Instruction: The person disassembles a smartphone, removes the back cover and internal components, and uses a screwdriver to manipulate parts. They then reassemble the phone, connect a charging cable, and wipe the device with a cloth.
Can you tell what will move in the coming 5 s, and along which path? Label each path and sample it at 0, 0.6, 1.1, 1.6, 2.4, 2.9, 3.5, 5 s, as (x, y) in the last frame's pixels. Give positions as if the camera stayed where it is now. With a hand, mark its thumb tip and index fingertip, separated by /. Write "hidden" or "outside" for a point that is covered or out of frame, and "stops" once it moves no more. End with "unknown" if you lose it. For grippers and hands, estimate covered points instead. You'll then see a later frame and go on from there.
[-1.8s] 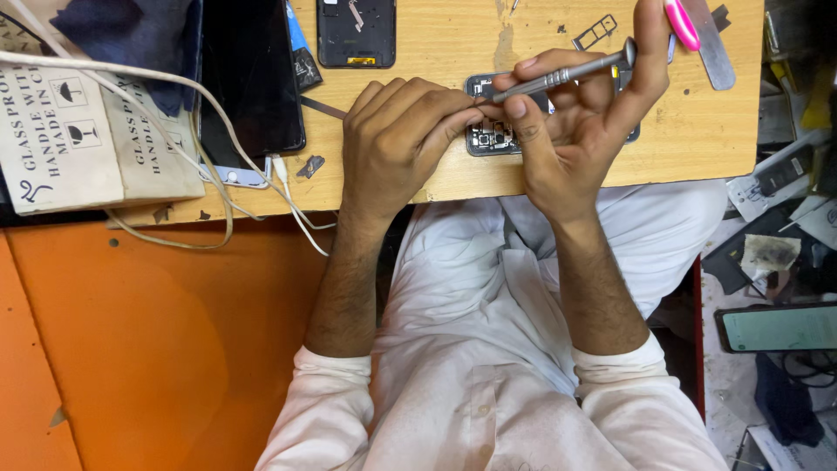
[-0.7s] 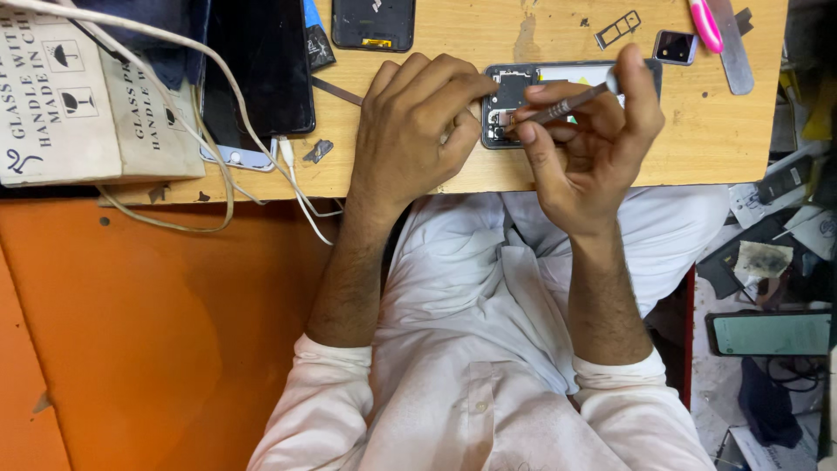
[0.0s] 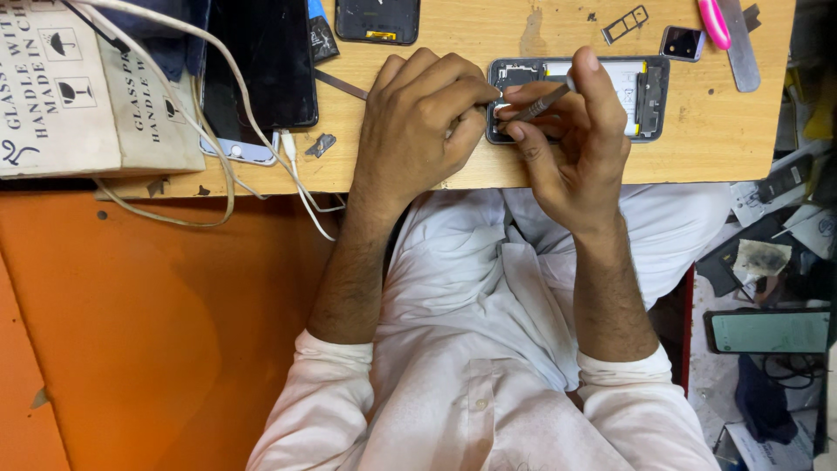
silver precision screwdriver: (543, 103) (513, 102) (515, 99) (637, 68) outside outside outside (778, 13)
left hand: (474, 109)/(487, 97) (475, 111)/(488, 101) (485, 114)/(490, 103) (500, 103)/(511, 78) (626, 20)/(618, 5) outside (732, 11)/outside (640, 67)/(674, 43)
right hand: (511, 124)/(581, 63) (499, 121)/(527, 69) (502, 131)/(526, 71) (498, 142)/(532, 85) (779, 30)/outside (789, 25)/outside outside (715, 34)/outside

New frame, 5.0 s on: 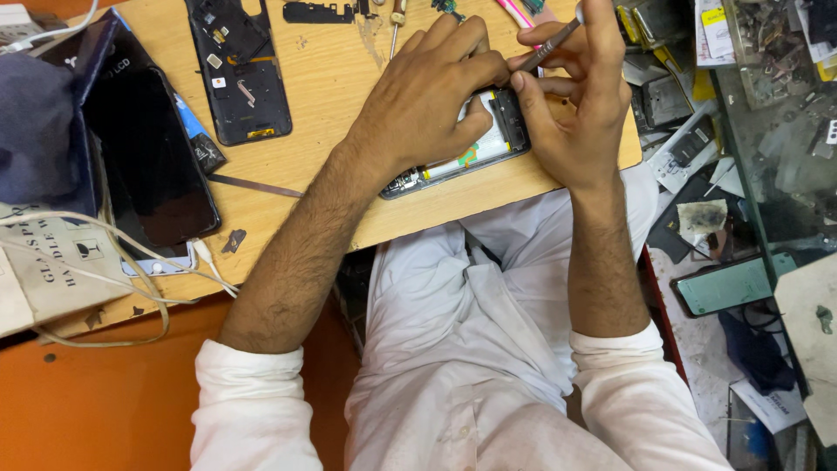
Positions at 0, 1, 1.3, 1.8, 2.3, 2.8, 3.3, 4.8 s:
silver precision screwdriver: (547, 48) (535, 39) (541, 42) (538, 46) (536, 38) (563, 19) (563, 18) hidden
right hand: (518, 70)/outside (510, 62)/(545, 15) (513, 52)/(561, 4) (513, 49)/(550, 23) (523, 48)/(542, 6) (580, 17)/outside (590, 13)/outside (588, 47)/(653, 19)

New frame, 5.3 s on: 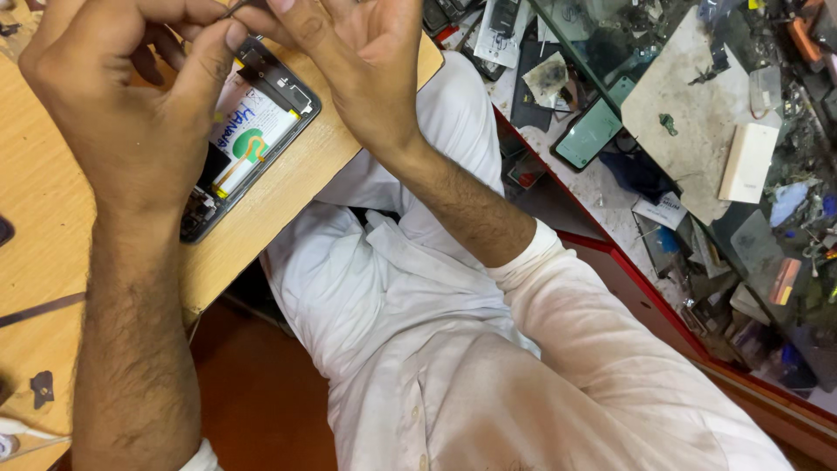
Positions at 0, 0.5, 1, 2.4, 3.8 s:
silver precision screwdriver: (251, 3) (281, 16) (307, 27) (297, 37) (298, 49)
left hand: (214, 54)/(197, 44) (218, 77)/(183, 70) (225, 92)/(235, 86) (239, 85)/(246, 74) (240, 82)/(244, 76)
right hand: outside (329, 18)/(335, 39) (308, 46)/outside (296, 39)/outside (300, 40)/outside

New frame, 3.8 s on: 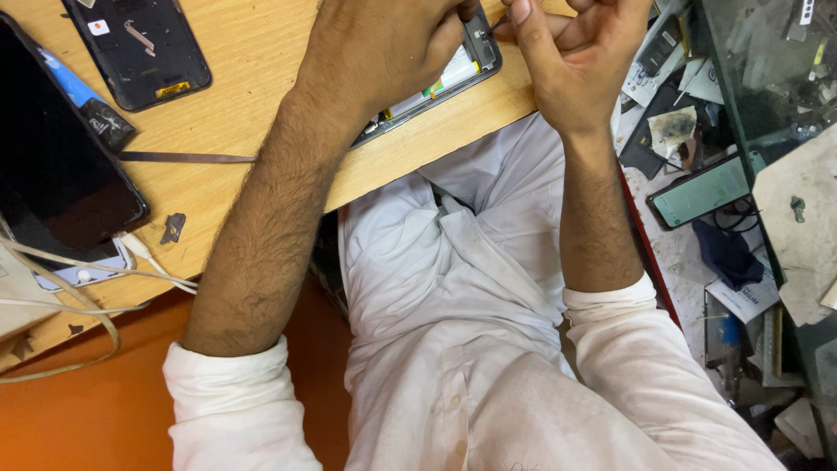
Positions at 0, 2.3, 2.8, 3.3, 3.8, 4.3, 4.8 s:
silver precision screwdriver: (518, 7) outside outside outside outside outside outside
right hand: outside (496, 5)/outside outside outside outside outside (532, 19)/outside

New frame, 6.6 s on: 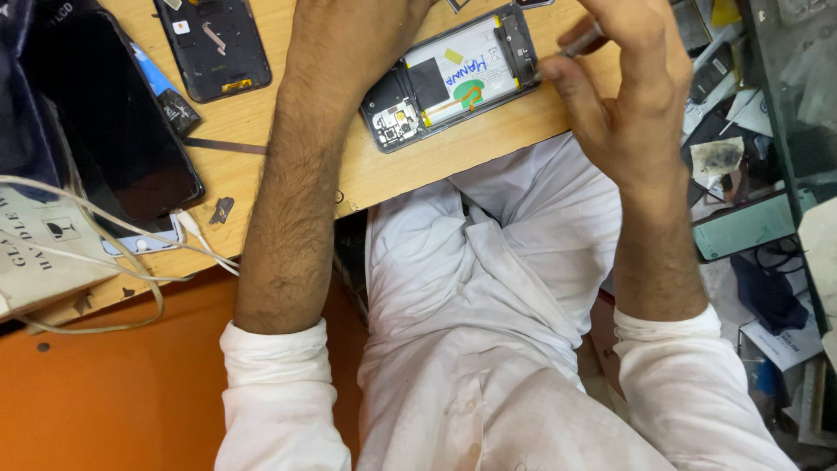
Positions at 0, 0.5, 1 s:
right hand: (556, 60)/outside (554, 58)/(597, 10) (566, 66)/outside

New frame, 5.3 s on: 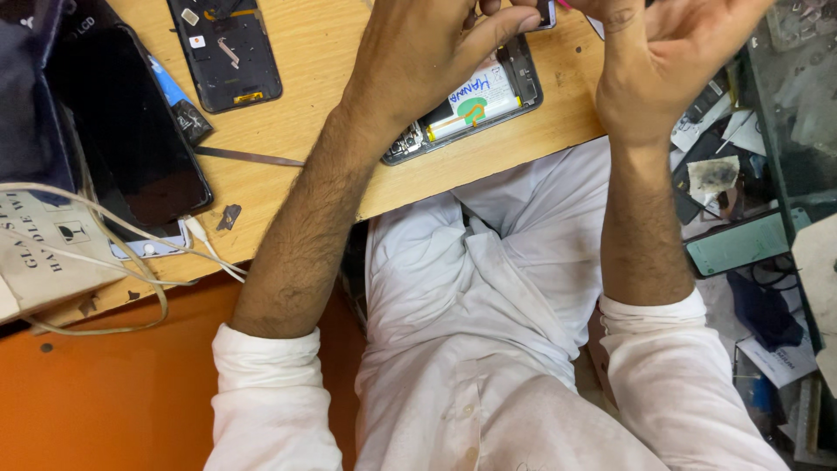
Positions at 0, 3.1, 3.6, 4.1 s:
right hand: outside (552, 74)/(598, 16) (581, 67)/(600, 34) outside

